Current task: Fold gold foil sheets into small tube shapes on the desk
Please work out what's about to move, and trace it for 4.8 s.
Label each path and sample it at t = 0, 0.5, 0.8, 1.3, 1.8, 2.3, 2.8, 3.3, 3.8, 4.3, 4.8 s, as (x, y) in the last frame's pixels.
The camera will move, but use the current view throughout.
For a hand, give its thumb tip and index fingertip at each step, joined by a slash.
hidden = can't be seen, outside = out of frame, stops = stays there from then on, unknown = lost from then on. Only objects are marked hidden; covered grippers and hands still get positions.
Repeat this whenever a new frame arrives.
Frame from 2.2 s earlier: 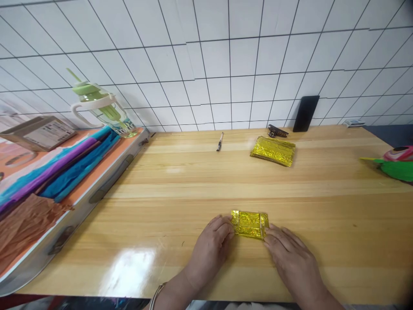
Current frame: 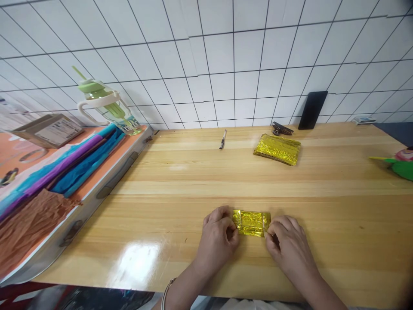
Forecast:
left hand: (232, 231)/(235, 233) (232, 231)/(235, 233) (232, 231)/(235, 233) (232, 232)/(231, 234) (233, 229)/(230, 231) (231, 229)/(233, 228) (233, 230)/(242, 233) (232, 232)/(243, 234) (245, 267)/(246, 237) (255, 276)/(249, 237) (232, 256)/(241, 238)
right hand: (270, 235)/(271, 239) (271, 233)/(272, 239) (270, 232)/(274, 239) (270, 232)/(275, 239) (269, 231)/(277, 238) (271, 232)/(281, 235) (274, 232)/(275, 234) (276, 233)/(274, 234) (287, 255)/(269, 242) (256, 261)/(253, 236) (275, 260)/(266, 240)

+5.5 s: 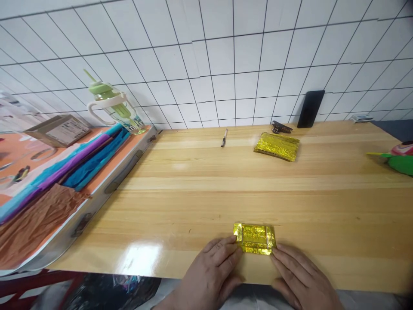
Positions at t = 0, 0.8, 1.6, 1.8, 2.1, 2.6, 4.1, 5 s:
folded gold foil sheet: (254, 238) (254, 252) (256, 265) (256, 263) (255, 259) stops
left hand: (239, 279)/(246, 253) (243, 289)/(246, 271) (235, 278)/(245, 276) (230, 273)/(243, 273) (232, 268)/(239, 264) (232, 259)/(237, 255) (231, 258)/(241, 253) (233, 258)/(243, 249)
right hand: (276, 280)/(271, 259) (277, 279)/(268, 266) (282, 286)/(272, 280) (283, 283)/(272, 277) (283, 272)/(273, 266) (278, 263)/(272, 261) (276, 259)/(276, 252) (273, 252)/(279, 255)

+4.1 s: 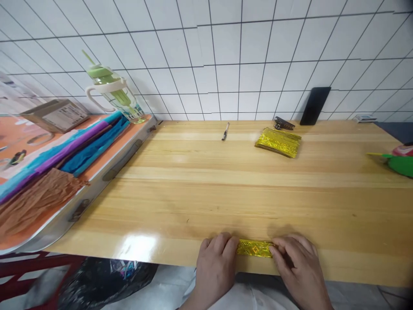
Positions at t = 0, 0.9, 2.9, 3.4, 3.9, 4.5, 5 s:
folded gold foil sheet: (254, 248) (254, 247) (251, 267) (251, 231) (250, 205) (252, 191) (254, 195)
right hand: (273, 250)/(273, 244) (271, 244)/(276, 247) (269, 283)/(260, 270) unknown

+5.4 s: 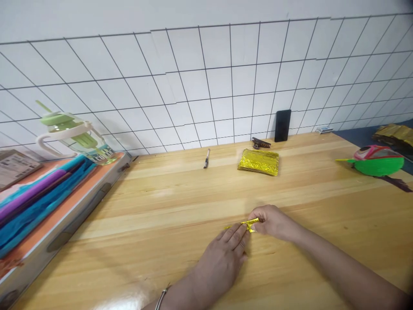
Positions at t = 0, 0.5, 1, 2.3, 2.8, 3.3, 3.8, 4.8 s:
folded gold foil sheet: (246, 225) (250, 225) hidden (237, 225) (237, 222) (238, 225) (239, 229) (238, 229)
left hand: (248, 256)/(252, 235) (248, 258)/(252, 234) (243, 270)/(250, 234) (240, 256)/(240, 229) (237, 258)/(239, 227) (239, 266)/(239, 229) (229, 270)/(235, 235) (221, 247)/(230, 238)
right hand: (255, 227)/(251, 227) (261, 215)/(256, 214) (246, 269)/(240, 226) (239, 254)/(240, 226) (240, 251)/(241, 225) (239, 252)/(238, 223) (257, 250)/(246, 224) (262, 243)/(249, 223)

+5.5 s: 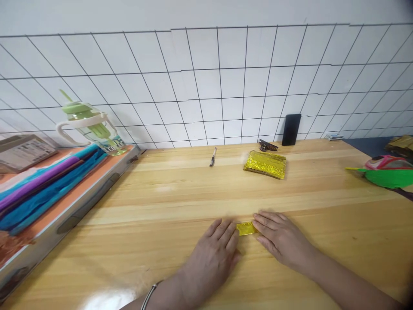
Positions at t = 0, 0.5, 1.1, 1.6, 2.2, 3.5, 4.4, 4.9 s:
left hand: (240, 255)/(242, 234) (250, 271)/(253, 236) (241, 261)/(251, 235) (220, 248)/(234, 243) (227, 242)/(233, 240) (238, 251)/(248, 236) (238, 251)/(247, 231) (238, 251)/(247, 230)
right hand: (260, 236)/(252, 223) (255, 255)/(244, 225) (257, 259)/(245, 227) (270, 243)/(255, 226) (266, 240)/(254, 223) (267, 224)/(257, 217) stops

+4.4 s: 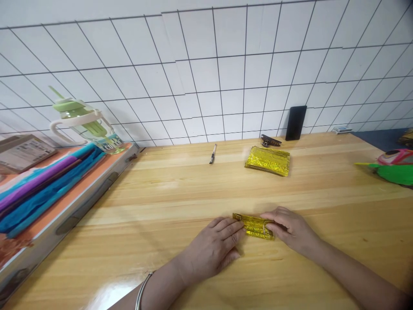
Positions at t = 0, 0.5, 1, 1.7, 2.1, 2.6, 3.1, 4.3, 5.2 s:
left hand: (239, 255)/(249, 233) (239, 255)/(248, 233) (239, 255)/(248, 233) (236, 247)/(245, 231) (231, 232)/(246, 228) (235, 239)/(242, 231) (229, 242)/(238, 236) (229, 235)/(231, 235) (228, 234)/(228, 240)
right hand: (270, 224)/(260, 217) (272, 226)/(262, 216) (280, 225)/(273, 220) (267, 241)/(264, 239) (267, 238)/(264, 238) (268, 238)/(264, 236) (271, 239)/(262, 237) (268, 236)/(267, 239) (268, 237)/(271, 243)

